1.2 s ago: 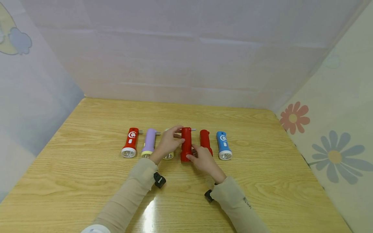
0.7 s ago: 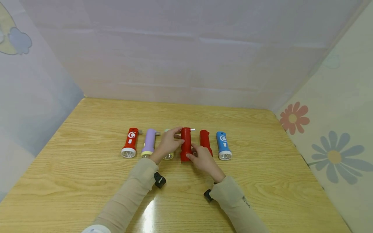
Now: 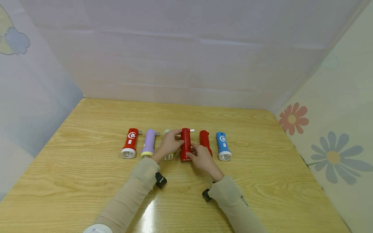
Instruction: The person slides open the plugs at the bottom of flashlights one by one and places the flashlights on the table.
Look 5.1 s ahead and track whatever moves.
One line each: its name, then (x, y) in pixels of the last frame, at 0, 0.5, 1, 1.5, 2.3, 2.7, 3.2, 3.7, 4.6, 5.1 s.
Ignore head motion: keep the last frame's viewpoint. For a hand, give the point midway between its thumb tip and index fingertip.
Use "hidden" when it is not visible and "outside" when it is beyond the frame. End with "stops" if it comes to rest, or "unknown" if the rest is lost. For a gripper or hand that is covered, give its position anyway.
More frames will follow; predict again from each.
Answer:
left hand: (187, 135) (188, 136) (188, 137) (187, 138) (188, 138) (188, 136) (190, 136) (193, 138) (197, 137) (201, 132)
right hand: (191, 149) (190, 148) (190, 148) (189, 148) (192, 148) (195, 149) (198, 152) (203, 155) (213, 157) (216, 153)

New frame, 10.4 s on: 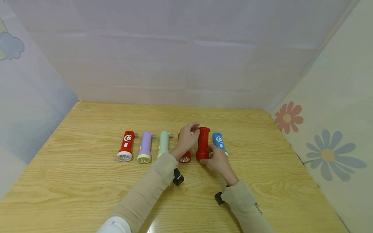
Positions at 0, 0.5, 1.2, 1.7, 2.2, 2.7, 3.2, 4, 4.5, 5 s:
left hand: (204, 127) (207, 128) (208, 130) (207, 132) (208, 135) (208, 139) stops

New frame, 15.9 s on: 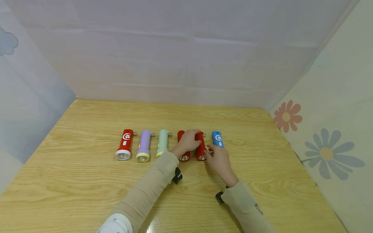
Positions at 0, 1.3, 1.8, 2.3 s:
left hand: (205, 136) (220, 130) (222, 130) (221, 133)
right hand: (209, 149) (229, 149) (227, 151) (226, 151)

